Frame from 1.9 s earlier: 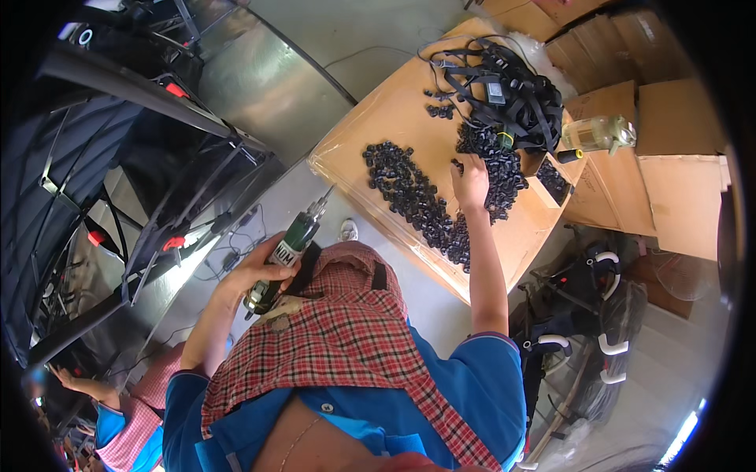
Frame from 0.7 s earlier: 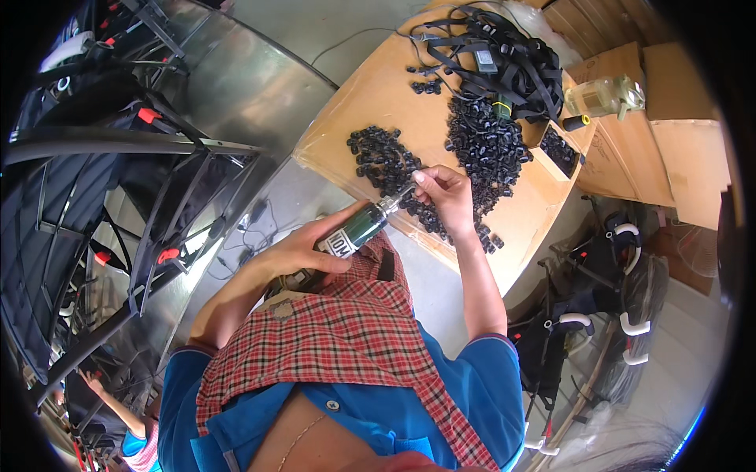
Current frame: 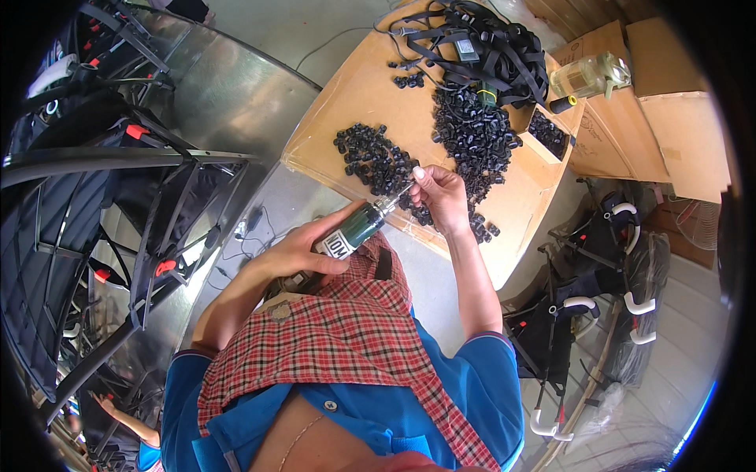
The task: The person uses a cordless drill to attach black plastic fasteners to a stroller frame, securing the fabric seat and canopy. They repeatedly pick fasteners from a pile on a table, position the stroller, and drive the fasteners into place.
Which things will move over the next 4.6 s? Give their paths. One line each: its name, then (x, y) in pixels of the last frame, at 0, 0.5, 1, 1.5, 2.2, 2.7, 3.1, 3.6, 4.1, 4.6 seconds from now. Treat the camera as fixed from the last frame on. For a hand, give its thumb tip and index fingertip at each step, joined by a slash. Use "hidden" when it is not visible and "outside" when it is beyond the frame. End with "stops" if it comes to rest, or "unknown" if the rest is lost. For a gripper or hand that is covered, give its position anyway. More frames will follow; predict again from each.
green cordless drill: (347, 235) (328, 231) (281, 242) (198, 304) (152, 391) (148, 366) (152, 347) (158, 339) (152, 338) (156, 343)
black stroller with white handles: (94, 230) (94, 230) (94, 230) (94, 230) (82, 186) (80, 164) (90, 150) (95, 142) (82, 174) (83, 181)
small black plastic fastener: hidden hidden hidden (186, 180) (97, 339) (96, 316) (104, 295) (108, 284) (103, 290) (103, 295)
left hand: (349, 271)/(362, 204) (317, 261)/(346, 199) (272, 273)/(292, 199) (213, 341)/(190, 263) (173, 418)/(130, 360) (159, 400)/(135, 326) (163, 377)/(140, 311) (166, 367)/(144, 304) stops
right hand: (416, 170)/(411, 180) (440, 139)/(437, 135) (443, 133)/(440, 128) (200, 184)/(182, 174) (101, 260)/(88, 242) (98, 254)/(107, 234) (101, 244)/(115, 229) (105, 232)/(116, 226) (100, 260)/(111, 243) (106, 253)/(112, 246)

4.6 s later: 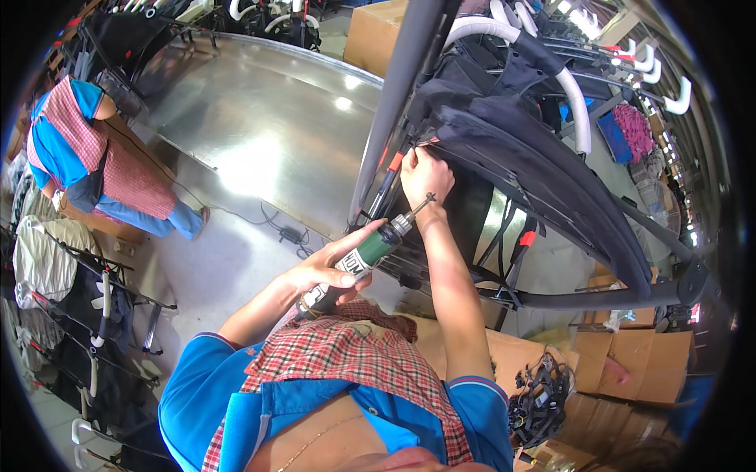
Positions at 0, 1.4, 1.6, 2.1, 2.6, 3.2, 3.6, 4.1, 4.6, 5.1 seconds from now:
green cordless drill: (360, 257) (389, 215) (392, 215) (394, 212) (393, 208) (411, 291) (460, 351) (473, 363) (443, 342) (435, 318)
black stroller with white handles: (508, 165) (505, 162) (505, 161) (504, 162) (505, 156) (510, 191) stops
small black plastic fastener: hidden hidden hidden hidden hidden hidden hidden (516, 352) (505, 332) (522, 290)
left hand: (355, 284)/(383, 224) (413, 241)/(386, 187) (415, 240)/(387, 185) (415, 238)/(384, 183) (410, 232)/(388, 181) (403, 305)/(427, 269) (459, 367)/(470, 340) (467, 392)/(484, 348) (432, 372)/(464, 321) (413, 341)/(463, 287)
right hand: (412, 151)/(414, 158) (421, 150)/(424, 151) (421, 149)/(424, 149) (419, 151)/(423, 150) (418, 148)/(422, 149) (501, 274)/(504, 270) (490, 379)/(492, 379) (522, 353)/(520, 350) (512, 332)/(511, 329) (546, 239)/(553, 233)

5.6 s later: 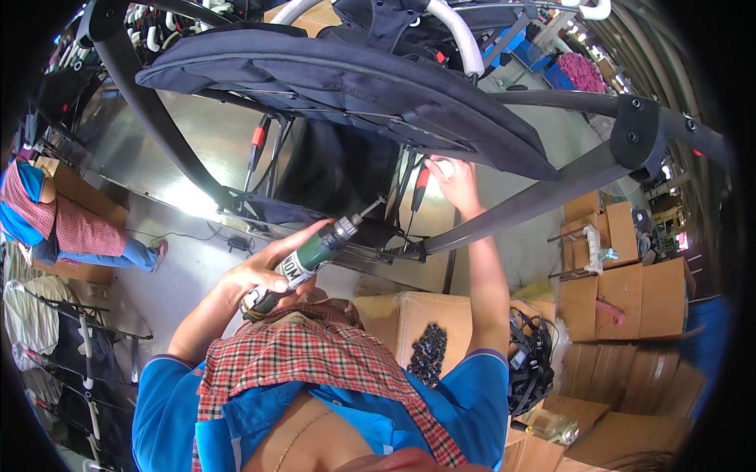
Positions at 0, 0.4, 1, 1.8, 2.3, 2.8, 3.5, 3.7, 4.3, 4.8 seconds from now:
green cordless drill: (302, 262) (370, 214) (377, 208) (382, 211) (385, 211) (282, 267) (256, 156) (252, 167) (226, 201) (204, 310)
black stroller with white handles: (360, 118) (359, 115) (360, 118) (360, 118) (358, 116) (370, 119) (377, 111) (382, 112) (345, 167) (286, 130)
small black plastic fastener: (383, 198) (400, 180) (420, 159) hidden hidden hidden hidden hidden hidden hidden
left hand: (288, 289)/(330, 221) (385, 243)/(378, 184) (398, 233)/(383, 181) (397, 234)/(384, 182) (397, 227)/(388, 182) (259, 275)/(294, 227) (278, 124)/(275, 149) (283, 131)/(281, 146) (246, 168)/(248, 176) (210, 282)/(214, 289)
right hand: (427, 163)/(432, 153) (409, 151)/(417, 142) (411, 153)/(417, 142) (420, 158)/(423, 148) (421, 157)/(421, 151) (440, 170)/(441, 160) (440, 172)/(432, 177) (437, 167)/(431, 173) (434, 189)/(427, 186) (359, 126)/(353, 119)

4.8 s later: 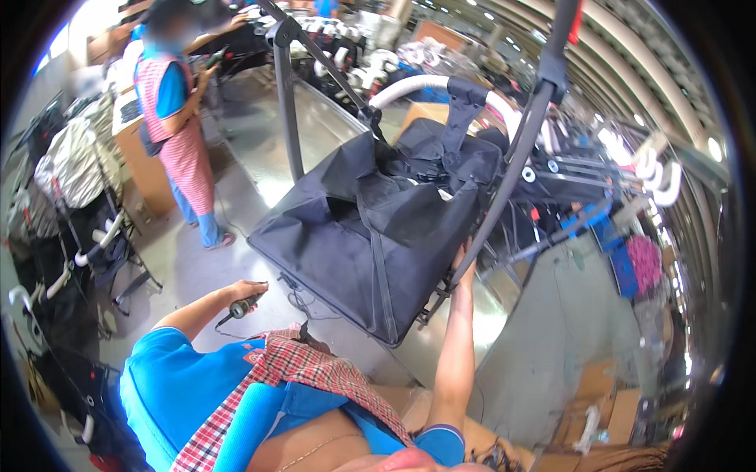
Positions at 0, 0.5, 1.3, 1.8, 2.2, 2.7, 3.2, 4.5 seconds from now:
green cordless drill: (244, 303) (252, 313) (247, 346) (281, 291) (361, 269) (388, 226) (367, 194) (426, 216)
black stroller with white handles: (396, 212) (374, 202) (309, 138) (257, 65) stops
black stroller with white handles: (549, 195) (549, 195) (549, 195) (549, 195) (539, 177) (523, 164) (455, 190) (500, 238)
left hand: (267, 286)/(265, 294) (270, 285)/(271, 287) (263, 314)/(261, 316) (289, 274)/(296, 277) (375, 254)/(373, 266) (411, 217)/(400, 210) (375, 183)/(374, 196) (440, 210)/(424, 221)
right hand: (456, 238)/(453, 231) (454, 216)/(449, 208) (356, 161)/(359, 165) (407, 269)/(412, 269) (562, 228)/(561, 237) (481, 198)/(476, 212) (542, 280)/(520, 265) (515, 296)/(507, 301)

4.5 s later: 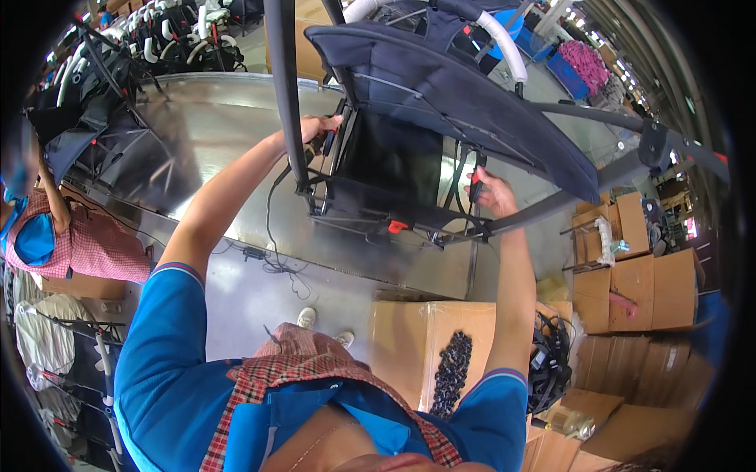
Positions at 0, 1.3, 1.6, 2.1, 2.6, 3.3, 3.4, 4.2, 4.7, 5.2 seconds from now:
green cordless drill: (330, 132) (279, 194) (276, 195) (280, 201) (280, 201) (280, 201) (282, 211) (293, 314) (412, 381) (421, 396)
black stroller with white handles: (431, 124) (419, 110) (413, 102) (383, 111) (395, 119) (400, 176) (407, 185) (399, 173) stops
left hand: (343, 117)/(332, 137) (308, 174)/(312, 171) (315, 182)/(306, 175) (359, 124)/(357, 138) (355, 129)/(358, 144) (321, 156)/(323, 162) (293, 186)/(279, 184) (301, 298)/(301, 316) (411, 402)/(425, 370) (413, 422)/(436, 380)
right hand: (480, 167)/(473, 172) (486, 170)/(476, 177) (496, 171)/(486, 174) (506, 173)/(493, 175) (503, 174)/(493, 178) (509, 217)/(500, 215) (502, 274)/(497, 269) (480, 379)/(482, 377) (469, 378)/(467, 371) (467, 393)/(461, 387)

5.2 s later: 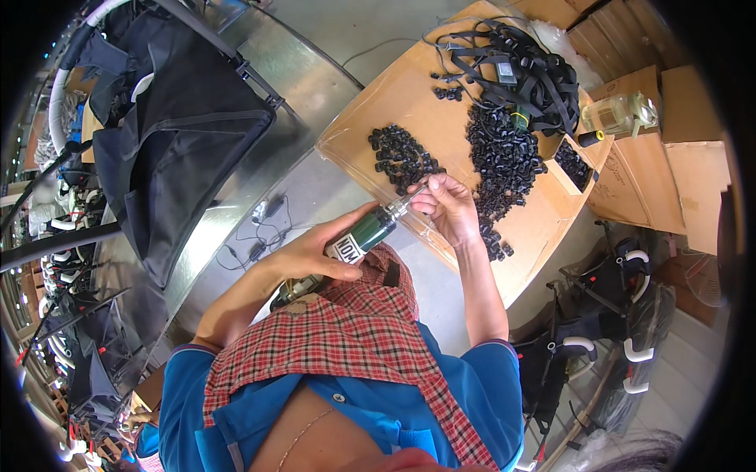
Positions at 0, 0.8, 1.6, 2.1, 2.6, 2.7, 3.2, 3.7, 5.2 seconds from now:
green cordless drill: (358, 240) (343, 243) (142, 306) (109, 321) (86, 313) (87, 310) (84, 298) (54, 289) (239, 274)
black stroller with white handles: (165, 136) (165, 136) (165, 136) (188, 80) (87, 124) (83, 145) (62, 201) (69, 182) (168, 156)
small black plastic fastener: hidden hidden (117, 186) (71, 227) (50, 252) (52, 249) (51, 239) (15, 240) hidden
left hand: (360, 279)/(373, 205) (338, 270)/(365, 205) (156, 353)/(146, 236) (120, 353)/(104, 274) (99, 330)/(85, 259) (99, 328)/(86, 256) (96, 318)/(83, 250) (68, 306)/(51, 232) (234, 248)/(254, 252)
right hand: (434, 180)/(422, 181) (488, 158)/(489, 155) (130, 196)/(109, 171) (183, 88)/(192, 58) unknown

